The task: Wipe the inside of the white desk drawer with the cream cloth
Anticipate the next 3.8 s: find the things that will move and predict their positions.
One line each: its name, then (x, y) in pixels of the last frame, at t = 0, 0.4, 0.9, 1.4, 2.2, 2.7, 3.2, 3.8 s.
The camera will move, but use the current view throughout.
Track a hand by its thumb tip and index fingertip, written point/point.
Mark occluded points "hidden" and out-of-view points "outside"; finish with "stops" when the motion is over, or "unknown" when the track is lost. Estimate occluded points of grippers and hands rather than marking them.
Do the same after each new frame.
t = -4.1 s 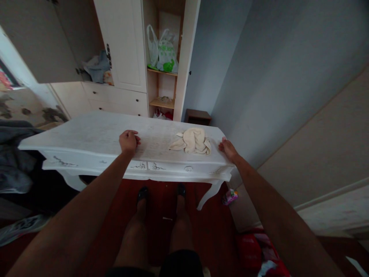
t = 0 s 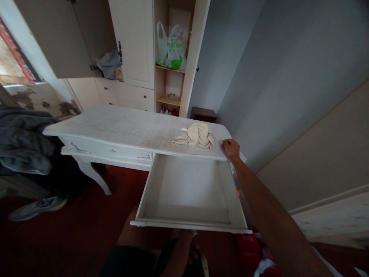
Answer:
cream cloth: (197, 135) (197, 135) (197, 135) (195, 136) (212, 180) (185, 165) (160, 163) (156, 203)
left hand: (201, 242)/(200, 237) (153, 163)/(158, 168) (153, 130)/(154, 130) stops
right hand: (224, 142)/(221, 144) (224, 142)/(221, 144) (223, 142)/(220, 145) (191, 127)/(202, 129) (214, 170)/(214, 168) (197, 156)/(200, 154) (163, 157)/(165, 155) (157, 213)/(155, 206)

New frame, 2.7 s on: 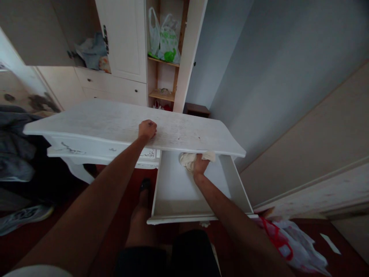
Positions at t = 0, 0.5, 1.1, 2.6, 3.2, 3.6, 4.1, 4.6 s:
cream cloth: (191, 160) (166, 160) (168, 200) (209, 168) (214, 193) (219, 186) (228, 184) (204, 210)
right hand: (201, 150)/(203, 149) (168, 153)/(169, 152) (169, 209)/(165, 202) (211, 161)/(209, 161) (225, 190)/(220, 187) (235, 180)/(224, 173) (239, 188)/(232, 177) (202, 218)/(205, 200)

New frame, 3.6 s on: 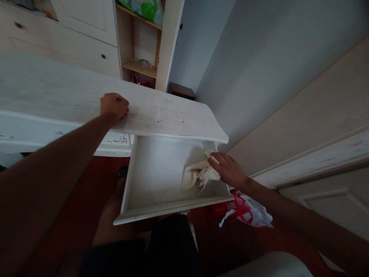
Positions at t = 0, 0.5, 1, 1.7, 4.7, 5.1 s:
cream cloth: (201, 173) (209, 171) (183, 203) (129, 155) (194, 152) (190, 150)
left hand: (125, 104)/(128, 106) (124, 104)/(126, 105) (124, 103)/(125, 106) (123, 103)/(126, 105) (121, 99)/(120, 107) (123, 103)/(126, 104)
right hand: (216, 166)/(206, 160) (220, 174)/(214, 164) (181, 211)/(185, 192) (132, 147)/(125, 145) (195, 149)/(192, 148) (194, 152)/(193, 142)

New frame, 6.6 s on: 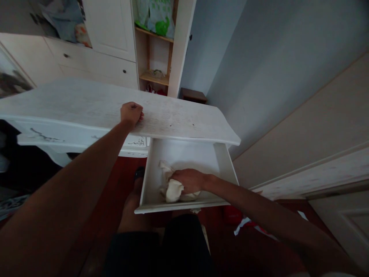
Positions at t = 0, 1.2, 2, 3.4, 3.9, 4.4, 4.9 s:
cream cloth: (174, 187) (199, 111) (195, 121) (201, 121) stops
left hand: (142, 109)/(142, 110) (142, 109)/(142, 110) (141, 108)/(142, 110) (142, 112)/(143, 113) (148, 137)/(147, 136) (197, 233)/(193, 231) (196, 209)/(202, 212)
right hand: (178, 192)/(171, 186) (207, 102)/(204, 97) (191, 125)/(194, 112) (230, 129)/(228, 125) (229, 129)/(227, 126) (229, 128)/(228, 127) (229, 126)/(228, 126)

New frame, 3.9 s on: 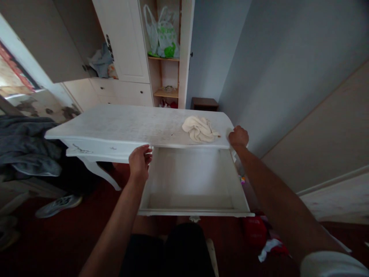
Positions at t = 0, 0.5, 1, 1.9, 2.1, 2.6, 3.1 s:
white desk drawer: (193, 182) (193, 182) (191, 179) (190, 179) (191, 177) (190, 169) (189, 156)
left hand: (149, 146)/(148, 145) (196, 242)/(194, 240) (197, 217)/(204, 221) (202, 212)/(202, 223) (202, 207)/(205, 220) (198, 181)/(199, 193) (194, 155)/(196, 160)

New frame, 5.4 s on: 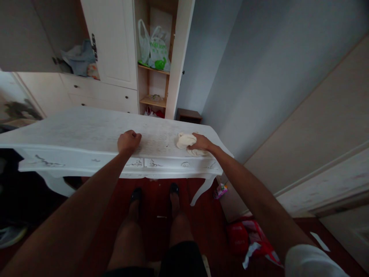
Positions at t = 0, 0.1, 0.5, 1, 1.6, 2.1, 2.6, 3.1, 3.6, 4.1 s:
cream cloth: (188, 142) (189, 144) (217, 181) (192, 165) (188, 172) (189, 174) (189, 175) (207, 173) (195, 178) (147, 171)
right hand: (187, 149)/(188, 141) (190, 152)/(190, 143) (218, 182)/(222, 173) (188, 164)/(199, 162) (185, 175)/(191, 168) unknown

